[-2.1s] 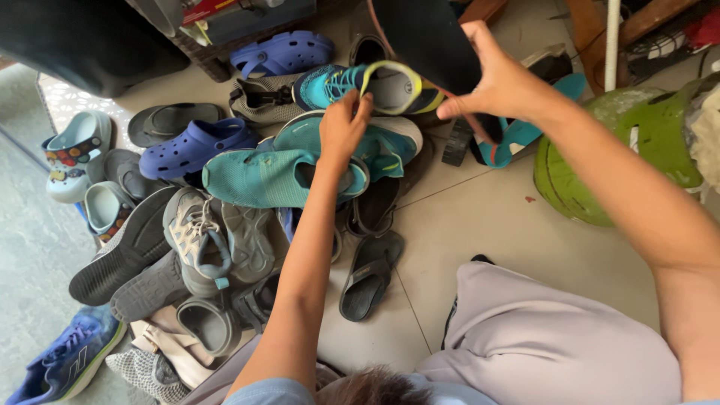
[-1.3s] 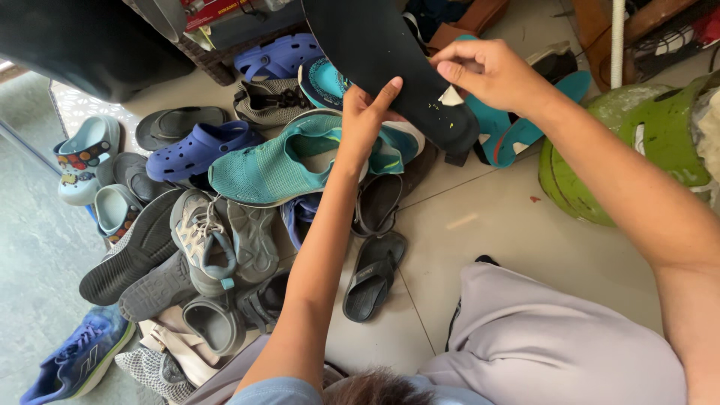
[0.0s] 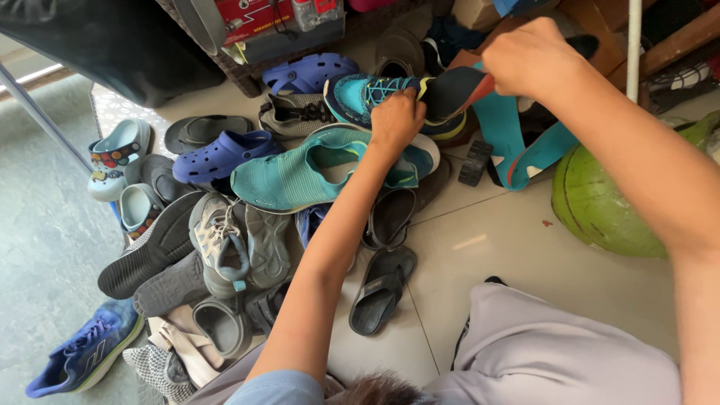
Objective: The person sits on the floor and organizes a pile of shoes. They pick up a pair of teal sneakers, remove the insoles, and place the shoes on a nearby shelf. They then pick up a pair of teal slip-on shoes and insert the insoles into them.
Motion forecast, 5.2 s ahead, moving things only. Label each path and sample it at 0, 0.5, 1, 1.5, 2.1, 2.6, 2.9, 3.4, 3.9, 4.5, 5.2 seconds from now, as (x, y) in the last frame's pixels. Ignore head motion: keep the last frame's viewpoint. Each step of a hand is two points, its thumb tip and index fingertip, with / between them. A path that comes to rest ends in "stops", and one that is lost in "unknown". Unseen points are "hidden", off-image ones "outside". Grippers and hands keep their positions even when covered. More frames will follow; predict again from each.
left hand: (420, 100)/(412, 96) (421, 102)/(414, 104) (423, 100)/(419, 99) (421, 100)/(418, 103) (423, 106)/(418, 108) (423, 100)/(420, 103) (418, 99)/(414, 101) (417, 106)/(412, 107) (418, 104)/(413, 105) (450, 110)/(447, 111) (449, 114)/(441, 115)
right hand: (511, 80)/(509, 75) (465, 111)/(456, 84) (430, 105)/(437, 104) (429, 119)/(431, 104) (446, 119)/(444, 113) (423, 103)/(431, 104) (431, 119)/(431, 111) (441, 108)/(441, 102) (430, 103)/(429, 98) (458, 101)/(460, 120) (460, 107)/(464, 120)

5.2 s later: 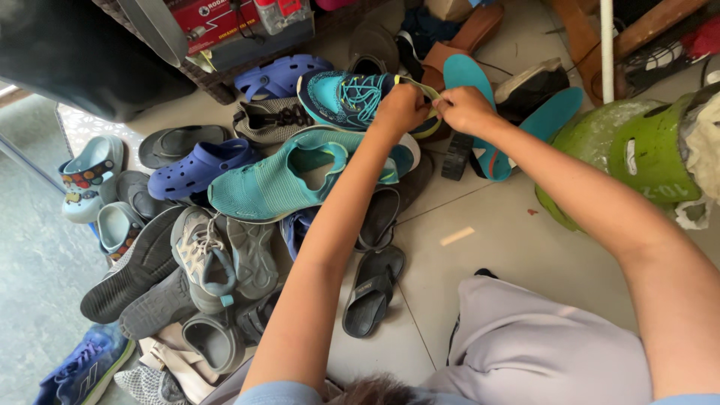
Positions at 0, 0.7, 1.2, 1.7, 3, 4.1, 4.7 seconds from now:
teal and navy lace-up sneaker: (368, 102) (369, 108) (367, 102) (369, 104) (377, 101) (370, 86) (391, 85)
left hand: (425, 109)/(418, 110) (421, 107)/(415, 103) (423, 113)/(417, 116) (416, 122)/(420, 119) (443, 127)/(432, 125) (407, 106)/(401, 102) (421, 116)/(405, 116)
right hand: (435, 101)/(440, 114) (434, 108)/(433, 117) (435, 115)/(438, 130) (433, 115)/(440, 130) (438, 123)/(449, 129) (409, 119)/(400, 120) (383, 104)/(373, 97)

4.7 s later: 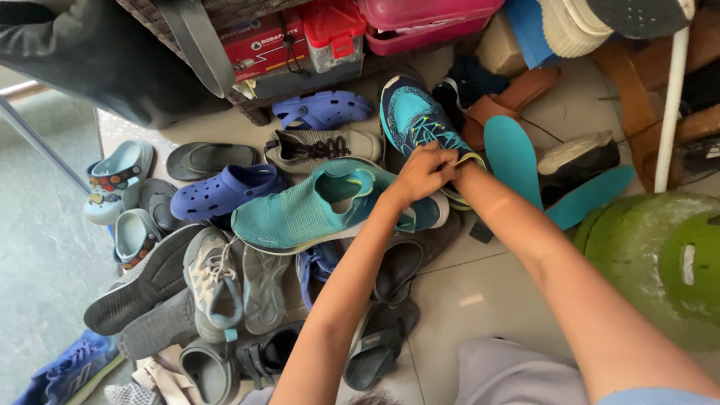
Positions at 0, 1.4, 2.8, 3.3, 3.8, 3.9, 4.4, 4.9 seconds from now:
left hand: (456, 174)/(439, 171) (384, 100)/(383, 83) (385, 103)/(384, 86) (381, 103)/(381, 86) (380, 104)/(378, 86) (382, 104)/(380, 86) (379, 108)/(378, 89) (374, 103)/(373, 96)
right hand: (415, 149)/(405, 140) (409, 146)/(401, 136) (435, 158)/(432, 153) (408, 147)/(402, 140) (462, 183)/(455, 176) (465, 189)/(456, 184) (447, 181)/(436, 169) (476, 200)/(459, 186)

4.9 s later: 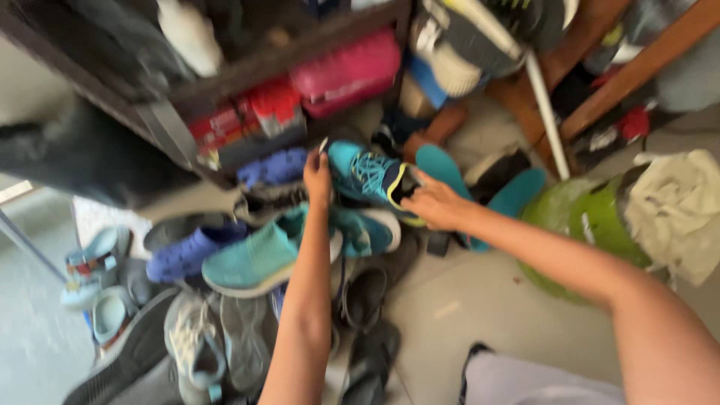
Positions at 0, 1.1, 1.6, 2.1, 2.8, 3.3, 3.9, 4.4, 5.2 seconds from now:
teal and navy lace-up sneaker: (377, 180) outside outside (435, 79) (344, 175) (341, 191) (363, 169) (365, 180) outside
left hand: (325, 151)/(324, 146) (393, 101)/(392, 106) (384, 128)/(379, 113) (400, 131)/(398, 119) (338, 220)/(319, 204) (337, 239)/(318, 220) (359, 214)/(336, 197) (360, 226)/(337, 209) (474, 69)/(435, 49)
right hand: (426, 217)/(408, 207) outside outside (491, 7)/outside outside outside (432, 23)/outside (417, 6)/outside (504, 71)/(508, 51)

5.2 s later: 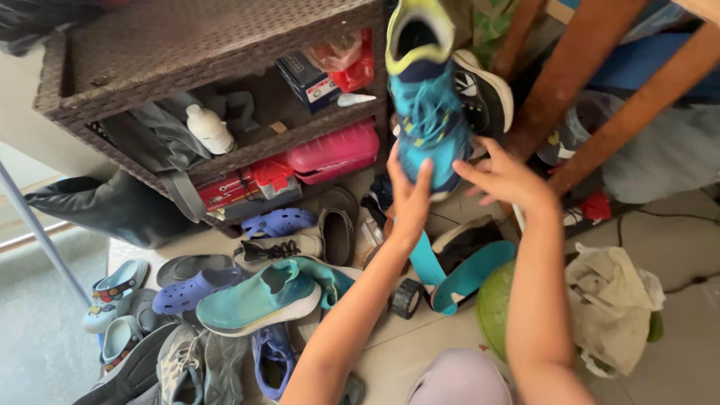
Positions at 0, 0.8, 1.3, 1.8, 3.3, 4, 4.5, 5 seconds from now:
teal and navy lace-up sneaker: (428, 101) (454, 18) (457, 17) (458, 21) hidden hidden hidden hidden
teal knit slip-on shoe: (257, 299) (257, 299) (257, 299) (257, 299) (257, 299) (244, 305) (247, 263) (252, 277)
teal knit slip-on shoe: (328, 281) (328, 281) (328, 281) (328, 281) (328, 281) (322, 280) (345, 251) (350, 247)
teal insole: (428, 263) (428, 263) (428, 263) (428, 263) (428, 263) (428, 263) (428, 263) (428, 235)
left hand: (429, 163)/(402, 139) (299, 274)/(307, 267) (287, 281)/(296, 275) (299, 290)/(307, 284) (336, 240)/(342, 217) (299, 314)/(294, 293) (291, 253)/(295, 249) (283, 255)/(281, 251)
right hand: (459, 165)/(473, 142) (477, 52)/(481, 52) (488, 41)/(491, 44) (486, 42)/(488, 43) (408, 147)/(411, 143) (360, 289)/(358, 287) (401, 237)/(381, 226) (448, 249)/(450, 247)

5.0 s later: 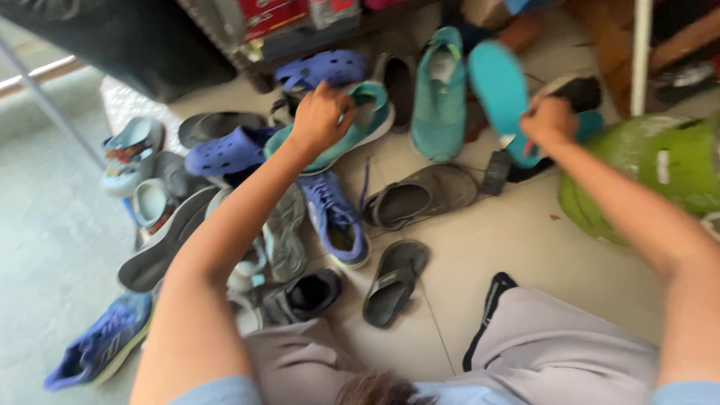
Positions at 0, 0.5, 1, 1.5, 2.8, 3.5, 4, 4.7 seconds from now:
teal knit slip-on shoe: (440, 96) (440, 96) (440, 96) (441, 94) (453, 137) (457, 134) (429, 150) (401, 163)
teal insole: (509, 99) (432, 76) (503, 24) (562, 26) (523, 70) (519, 90) (478, 127) (430, 135)
left hand: (350, 115)/(347, 111) (346, 106)/(342, 119) (408, 98)/(391, 98) (437, 102)/(434, 79) (453, 116)/(470, 115) (452, 124)/(472, 122) (430, 144)/(446, 139) (411, 153)/(419, 136)
right hand: (527, 117)/(529, 115) (435, 91)/(438, 45) (500, 50)/(523, 10) (555, 43)/(575, 23) (513, 71)/(494, 63) (485, 111)/(474, 104) (487, 150)/(476, 112) (437, 147)/(430, 140)

